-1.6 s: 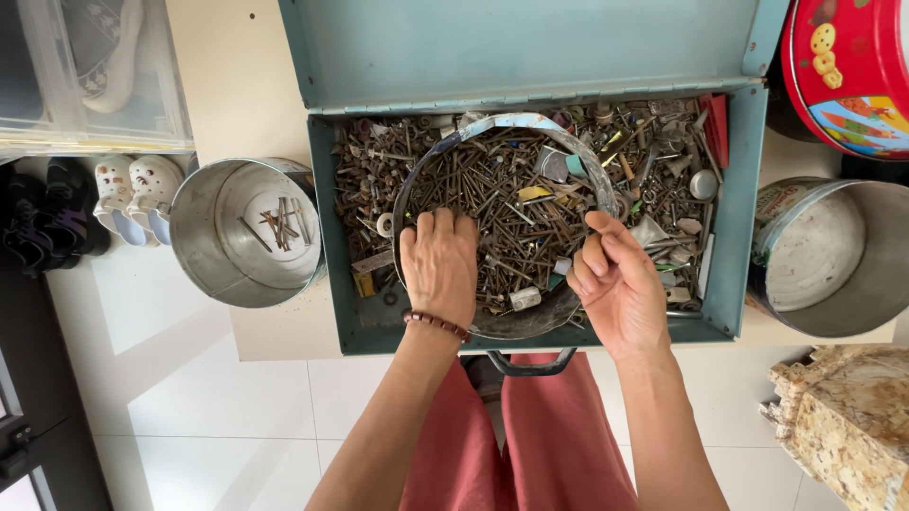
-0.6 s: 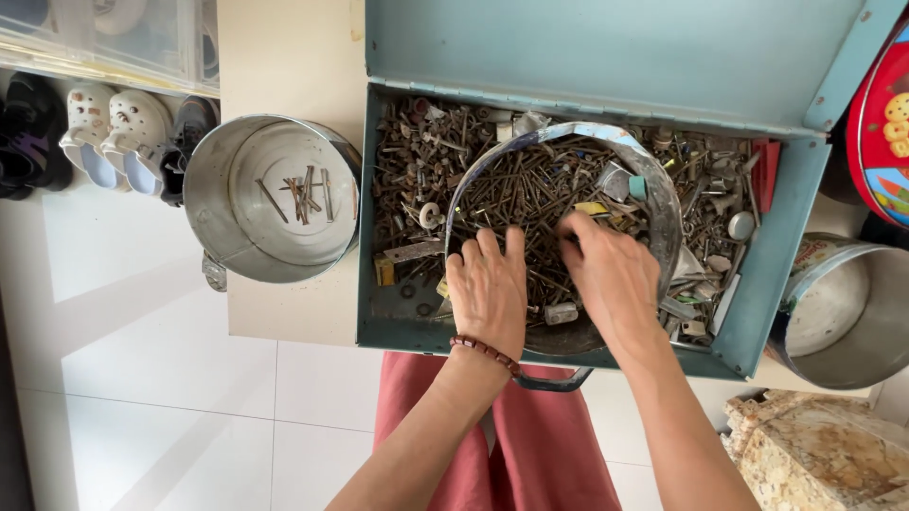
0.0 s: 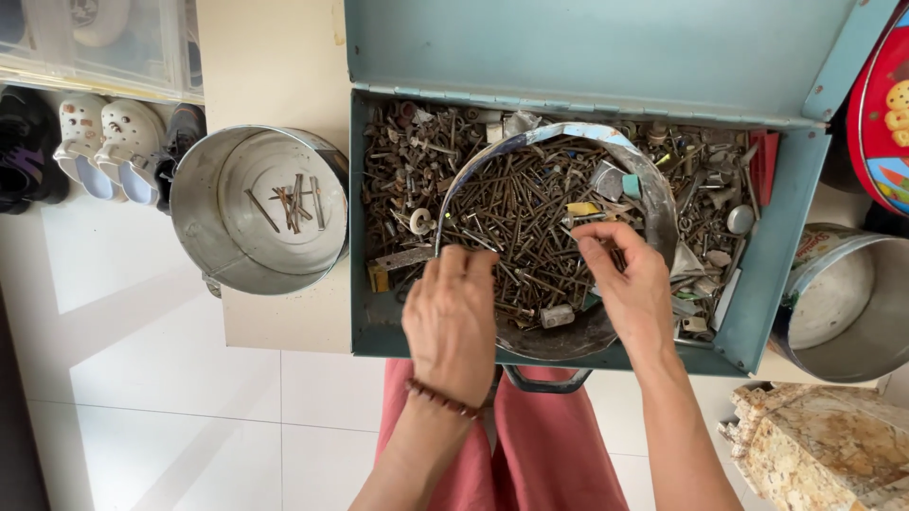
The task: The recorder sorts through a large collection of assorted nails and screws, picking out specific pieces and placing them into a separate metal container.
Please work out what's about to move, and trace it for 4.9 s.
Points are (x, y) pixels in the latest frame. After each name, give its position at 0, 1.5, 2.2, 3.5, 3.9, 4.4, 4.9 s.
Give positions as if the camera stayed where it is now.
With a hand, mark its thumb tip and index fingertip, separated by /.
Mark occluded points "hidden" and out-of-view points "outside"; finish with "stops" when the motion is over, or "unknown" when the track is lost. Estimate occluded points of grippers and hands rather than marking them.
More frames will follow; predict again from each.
small bunch of metal screws: (614, 253) (569, 254) (742, 305) (795, 285) (855, 296) hidden hidden
left hand: (473, 275)/(480, 258) (486, 243)/(488, 207) (585, 251)/(605, 217) (853, 332)/(894, 313) (797, 335)/(837, 327) (482, 273)/(485, 233) (465, 266)/(473, 220)
right hand: (584, 242)/(578, 234) (578, 244)/(568, 238) (770, 275)/(756, 249) (801, 292)/(812, 281) (884, 305)/(896, 295) (633, 269)/(645, 254) (515, 260)/(517, 218)

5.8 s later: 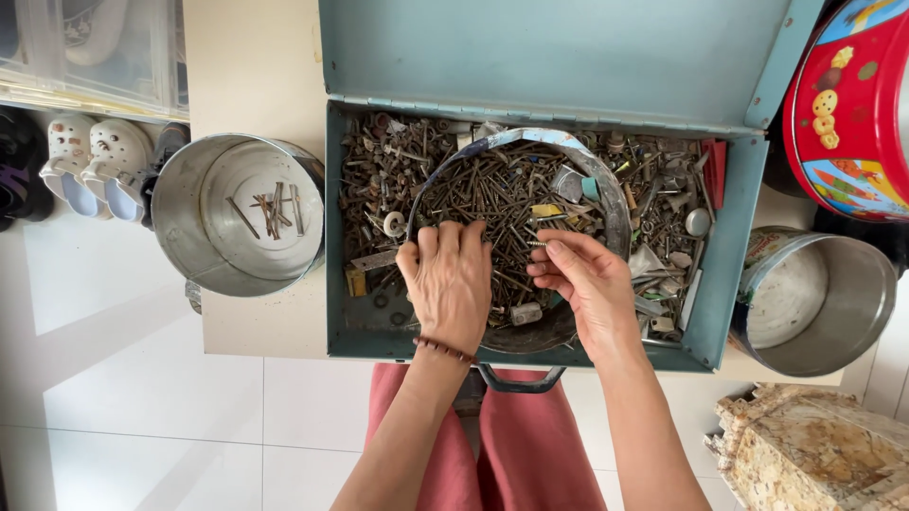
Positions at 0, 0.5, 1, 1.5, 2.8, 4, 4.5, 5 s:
bunch of long rusty nails: (540, 246) (549, 259) (563, 264) hidden hidden (488, 225) (463, 252) (438, 250)
left hand: (483, 244)/(478, 221) (466, 248)/(470, 242) (471, 245)/(473, 241) (476, 247)/(470, 239) (465, 229)/(474, 186) (476, 244)/(477, 209) (450, 277)/(461, 255) (442, 277)/(424, 219)
right hand: (553, 246)/(542, 236) (561, 255)/(551, 234) (573, 259)/(565, 235) (544, 252)/(542, 240) (521, 276)/(532, 266) (515, 237)/(505, 225) (511, 235)/(512, 218) (494, 190)/(478, 164)

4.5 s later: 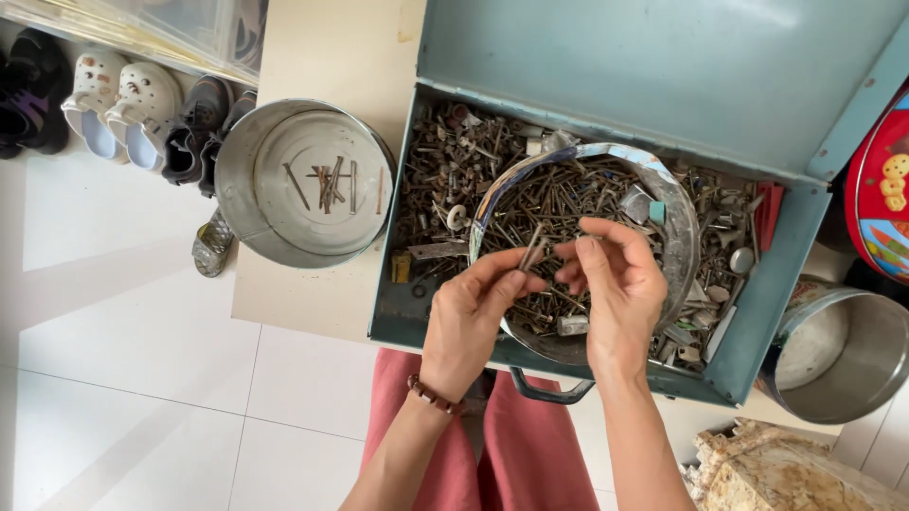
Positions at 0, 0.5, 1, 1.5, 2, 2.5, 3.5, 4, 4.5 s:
bunch of long rusty nails: (533, 251) (508, 246) (512, 255) (542, 280) (540, 273) (542, 268) (543, 269) (549, 263) (518, 243)
left hand: (517, 275)/(528, 254) (509, 273)/(499, 213) (520, 283)/(507, 217) (539, 269)/(545, 245) (502, 254)/(533, 229) (508, 253)/(532, 225) (545, 268)/(540, 229) (529, 247)/(555, 234) (532, 251)/(526, 216)
right hand: (583, 242)/(585, 225) (561, 195)/(551, 166) (584, 232)/(595, 227) (612, 282)/(619, 278) (579, 308)/(597, 284) (584, 236)/(590, 224) (627, 245)/(613, 240) (582, 273)/(583, 256) (570, 228)/(575, 214)

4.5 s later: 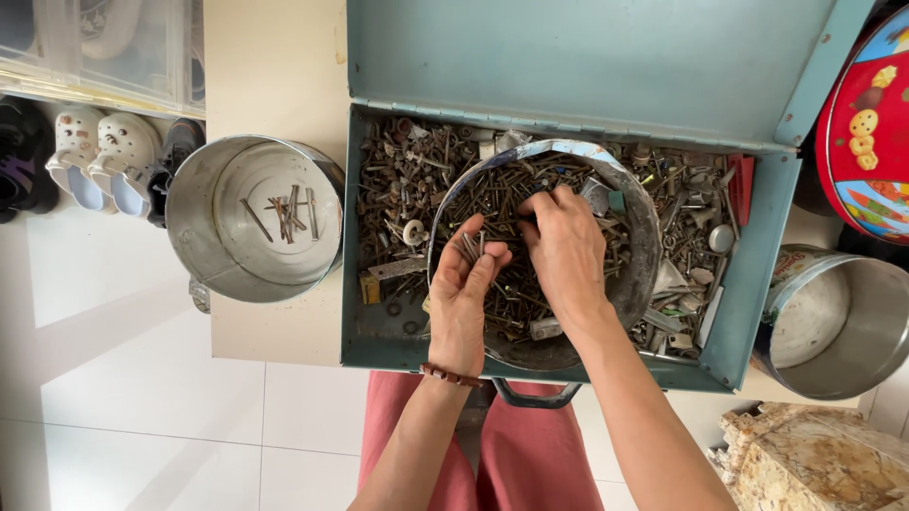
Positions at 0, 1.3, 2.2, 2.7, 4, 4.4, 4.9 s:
bunch of long rusty nails: (474, 248) (497, 264) (495, 267) (494, 274) (512, 274) (509, 278) (495, 266)
left hand: (488, 256)/(480, 220) (505, 271)/(486, 231) (498, 266)/(499, 237) (480, 265)/(493, 239) (485, 259)/(520, 239) (490, 263)/(515, 240) (506, 271)/(504, 237)
right hand: (527, 227)/(529, 212) (598, 249)/(599, 236) (601, 283)/(603, 275) (597, 253)/(601, 240) (581, 292)/(563, 284) (569, 281)/(563, 267) (580, 217)/(590, 216)

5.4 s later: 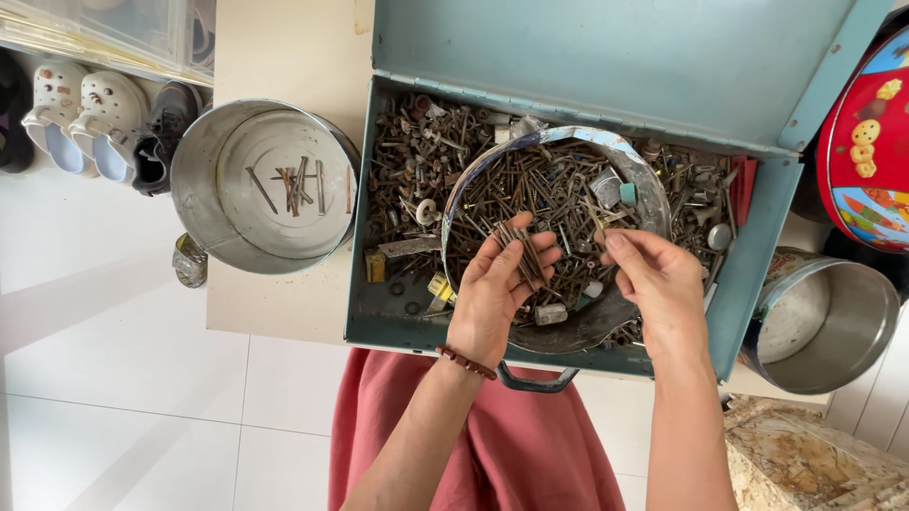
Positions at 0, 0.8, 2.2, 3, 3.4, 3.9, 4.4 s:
bunch of long rusty nails: (524, 255) (464, 265) (278, 190) (290, 193) stops
left hand: (510, 241)/(527, 217) (468, 264)/(470, 221) (296, 203)/(275, 183) (429, 218)/(414, 196) (524, 214)/(527, 183) (503, 207)/(502, 176) (514, 205)/(511, 184)
right hand: (612, 239)/(603, 232) (527, 267)/(523, 254) (307, 237)/(300, 216) (550, 218)/(547, 203) (539, 201)/(548, 182) (536, 193)/(547, 181) (547, 200)/(553, 193)

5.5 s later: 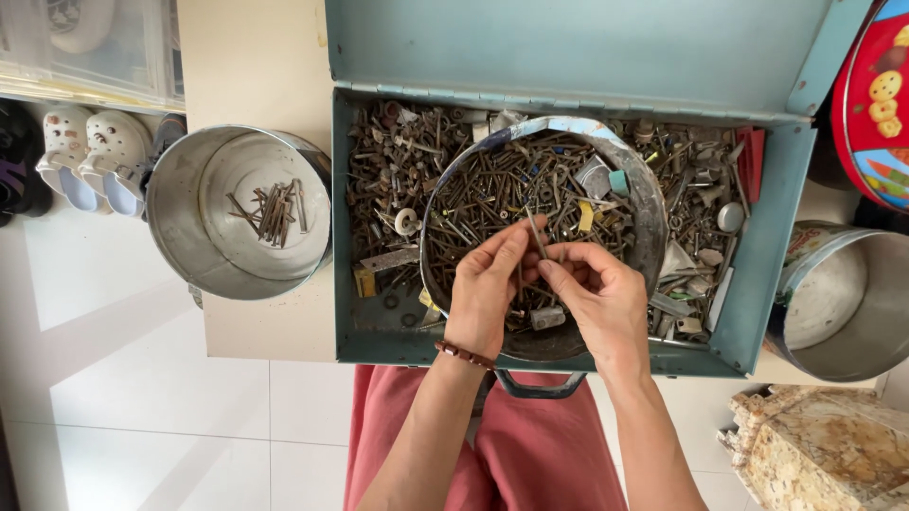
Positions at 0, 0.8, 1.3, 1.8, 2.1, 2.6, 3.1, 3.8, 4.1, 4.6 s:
bunch of long rusty nails: (531, 244) (528, 279) (513, 288) (455, 273) (447, 263) (445, 264) (466, 275) (481, 278) (444, 265) (441, 268)
left hand: (520, 236)/(540, 223) (508, 242)/(531, 223) (492, 254)/(524, 233) (450, 250)/(445, 210) (445, 246)/(440, 207) (442, 246)/(438, 211) (452, 247)/(460, 213) (447, 249)/(483, 225) (448, 258)/(440, 214) (442, 261)/(429, 215)
right hand: (546, 267)/(547, 252) (599, 257)/(580, 236) (546, 281)/(546, 247) (510, 220)/(514, 206) (477, 212)/(487, 199) (507, 199)/(517, 196) (548, 233)/(545, 231) (527, 261)/(527, 245) (540, 237)/(545, 224) (510, 265)/(521, 249)

